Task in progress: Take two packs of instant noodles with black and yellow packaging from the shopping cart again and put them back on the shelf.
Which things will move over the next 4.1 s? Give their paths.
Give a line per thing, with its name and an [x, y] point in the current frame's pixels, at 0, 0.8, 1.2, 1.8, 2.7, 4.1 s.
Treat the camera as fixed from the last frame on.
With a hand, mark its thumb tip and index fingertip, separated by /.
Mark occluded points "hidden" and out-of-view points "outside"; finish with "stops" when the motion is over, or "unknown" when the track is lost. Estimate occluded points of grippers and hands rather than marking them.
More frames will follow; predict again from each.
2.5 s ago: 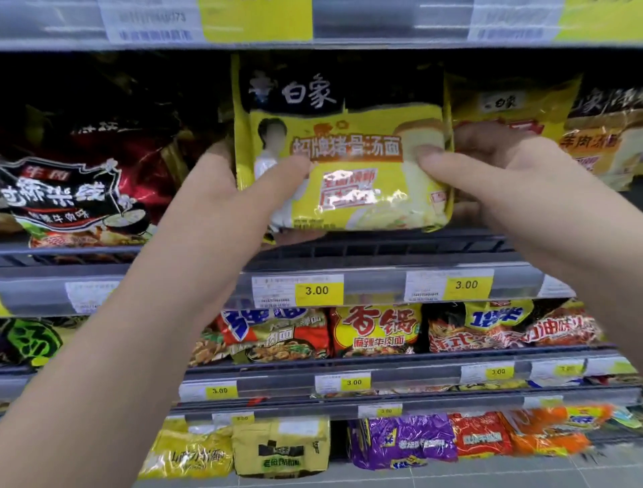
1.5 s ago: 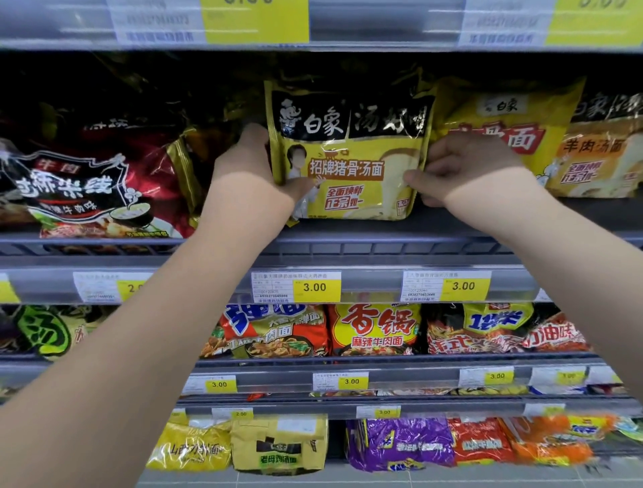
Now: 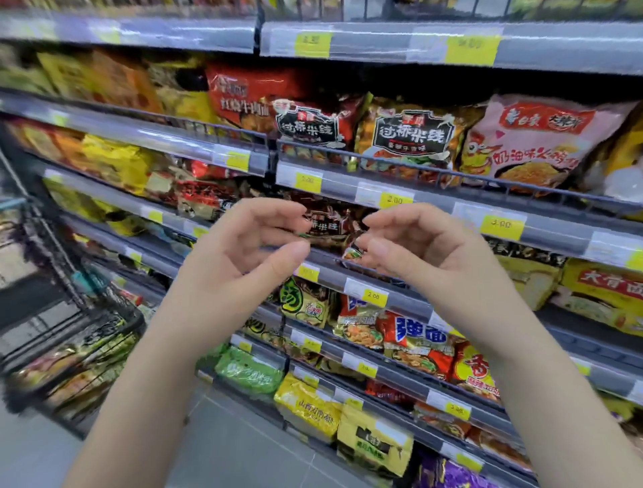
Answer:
left hand: [300, 247]/[304, 213] [143, 216]/[145, 207] [88, 227]/[84, 225] [1, 259]/outside [56, 310]/[51, 322] [94, 330]/[83, 339]
right hand: [378, 247]/[370, 227] [210, 202]/[201, 200] [147, 211]/[140, 213] [50, 227]/[51, 231] [79, 273]/[79, 273] [77, 280]/[82, 283]

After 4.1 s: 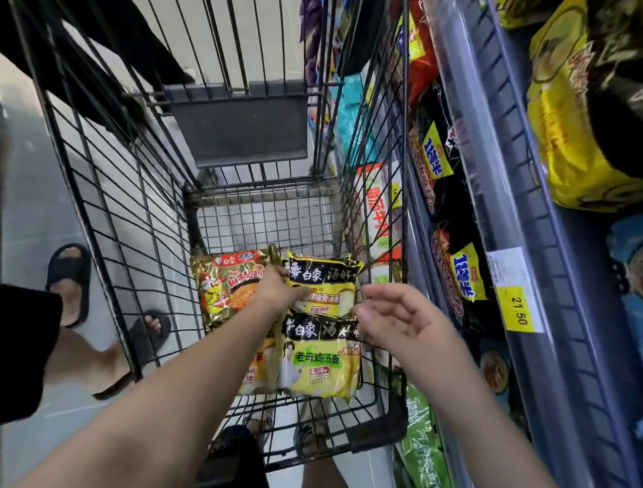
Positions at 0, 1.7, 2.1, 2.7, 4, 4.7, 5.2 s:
black and yellow noodle pack: [321, 285] [124, 263] [111, 263] [88, 262] hidden hidden hidden
left hand: [311, 290]/[290, 275] [105, 267]/[109, 247] unknown
right hand: [363, 320]/[363, 295] [311, 275]/[348, 269] [309, 286]/[347, 278] [305, 293]/[333, 282] unknown

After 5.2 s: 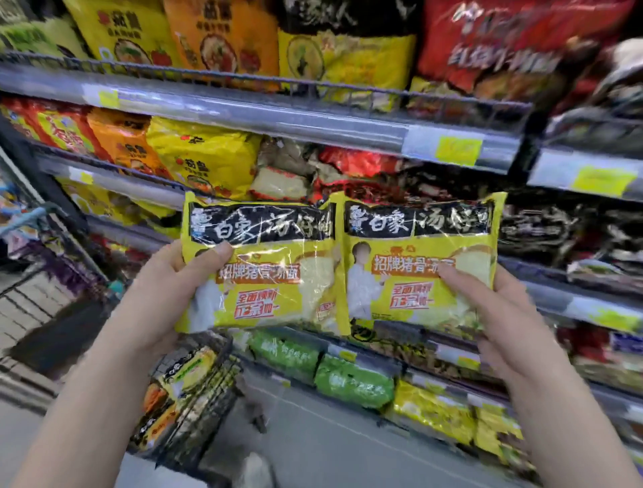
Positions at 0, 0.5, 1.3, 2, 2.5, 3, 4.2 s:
black and yellow noodle pack: [263, 267] outside outside outside outside hidden hidden
black and yellow noodle pack: [420, 265] hidden outside hidden outside hidden hidden
left hand: [230, 244]/[230, 252] outside/[597, 294] outside outside outside unknown
right hand: [438, 270]/[435, 254] outside outside outside outside unknown

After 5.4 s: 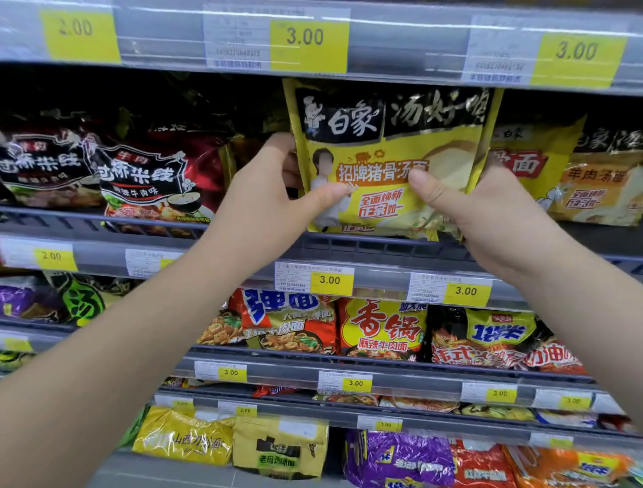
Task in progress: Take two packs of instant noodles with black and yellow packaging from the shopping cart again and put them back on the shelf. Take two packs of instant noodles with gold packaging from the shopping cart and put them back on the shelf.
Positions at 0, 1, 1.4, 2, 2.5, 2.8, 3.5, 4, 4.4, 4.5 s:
black and yellow noodle pack: [390, 161] [388, 179] [300, 152] [300, 152] [300, 152] hidden hidden hidden hidden hidden
left hand: [350, 183]/[317, 159] [336, 211]/[313, 190] [308, 228]/[273, 179] unknown
right hand: [413, 174]/[411, 163] [387, 220]/[440, 238] [459, 209]/[476, 200] unknown

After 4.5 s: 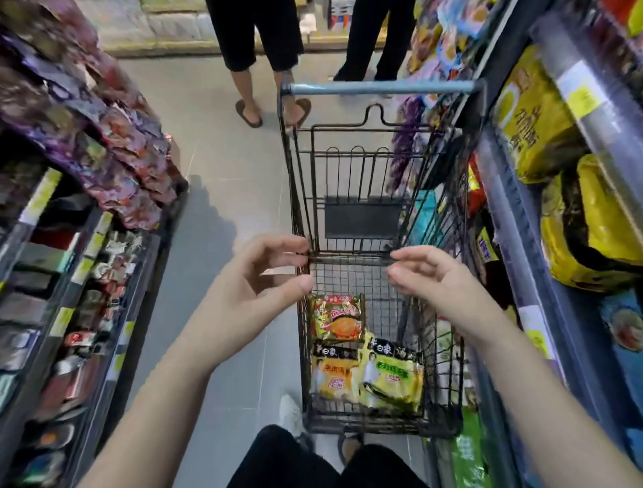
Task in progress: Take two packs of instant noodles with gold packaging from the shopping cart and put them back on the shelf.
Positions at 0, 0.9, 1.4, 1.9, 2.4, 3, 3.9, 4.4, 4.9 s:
gold noodle pack: [337, 318] [336, 319] [337, 320] [334, 318] [354, 302] [407, 299] [437, 316] [455, 315] [463, 320]
gold noodle pack: hidden hidden hidden hidden [341, 296] [341, 296] [345, 311] [353, 312] [370, 312]
left hand: [309, 281]/[303, 246] [298, 278]/[297, 258] [293, 277]/[293, 259] [305, 287]/[304, 267] [315, 294]/[315, 278] [348, 308]/[337, 298] [341, 327]/[318, 328] [347, 322]/[316, 324] [368, 320]/[338, 325]
right hand: [391, 273]/[390, 258] [346, 315]/[361, 307] [343, 315]/[354, 315] [337, 312]/[348, 306] [357, 292]/[365, 291] [416, 288]/[423, 286] [456, 307]/[453, 298] [468, 304]/[465, 301] [482, 316]/[474, 303]

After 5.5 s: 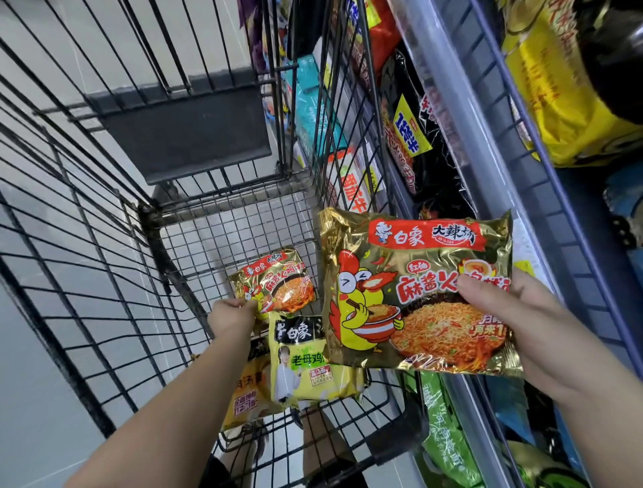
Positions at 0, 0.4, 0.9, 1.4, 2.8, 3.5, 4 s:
gold noodle pack: [419, 294] [421, 300] [403, 299] [403, 313] hidden hidden hidden
gold noodle pack: [273, 285] [272, 284] [262, 287] [235, 279] hidden hidden hidden
left hand: [256, 300]/[245, 306] [272, 294]/[252, 312] [251, 297]/[245, 309] [224, 275]/[207, 281] unknown
right hand: [461, 292]/[440, 272] [460, 297]/[441, 274] [442, 301]/[419, 271] [454, 309]/[446, 292] unknown

